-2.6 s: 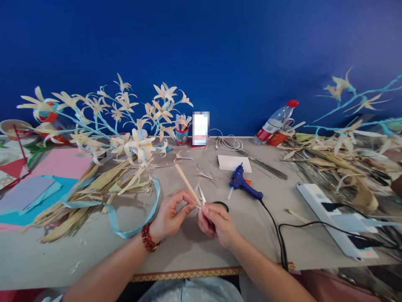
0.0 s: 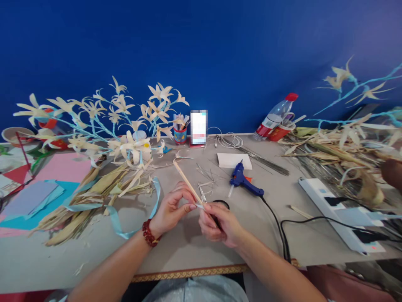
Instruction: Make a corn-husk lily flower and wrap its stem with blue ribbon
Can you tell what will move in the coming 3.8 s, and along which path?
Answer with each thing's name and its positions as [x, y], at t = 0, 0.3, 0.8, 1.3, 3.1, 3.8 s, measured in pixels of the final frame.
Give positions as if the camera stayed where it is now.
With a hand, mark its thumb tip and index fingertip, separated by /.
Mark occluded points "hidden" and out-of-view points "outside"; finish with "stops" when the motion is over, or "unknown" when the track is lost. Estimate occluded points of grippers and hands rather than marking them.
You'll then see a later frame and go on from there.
wooden stick: [190, 186] [187, 192] [199, 184] [220, 160] [218, 188] [218, 188]
corn-husk petal strip: [199, 205] [203, 205] [202, 204] [199, 175] [100, 241] [171, 233]
left hand: [196, 206]/[194, 207] [199, 209]/[198, 211] [196, 203]/[193, 205] [181, 190]/[180, 193] [61, 274]/[59, 272] [142, 264]/[144, 271]
right hand: [204, 204]/[213, 225] [202, 207]/[209, 228] [212, 202]/[224, 223] [222, 178]/[216, 175] [211, 174]/[208, 171] [239, 143]/[239, 141]

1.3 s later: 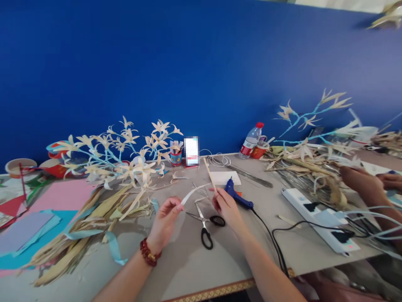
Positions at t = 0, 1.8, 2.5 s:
wooden stick: [210, 176] [212, 201] [212, 201]
corn-husk petal strip: [194, 190] [113, 253] [174, 241]
left hand: [180, 205]/[180, 208] [82, 282]/[76, 285] [150, 271]/[152, 279]
right hand: [214, 192]/[209, 190] [205, 191]/[202, 188] [222, 162]/[222, 160]

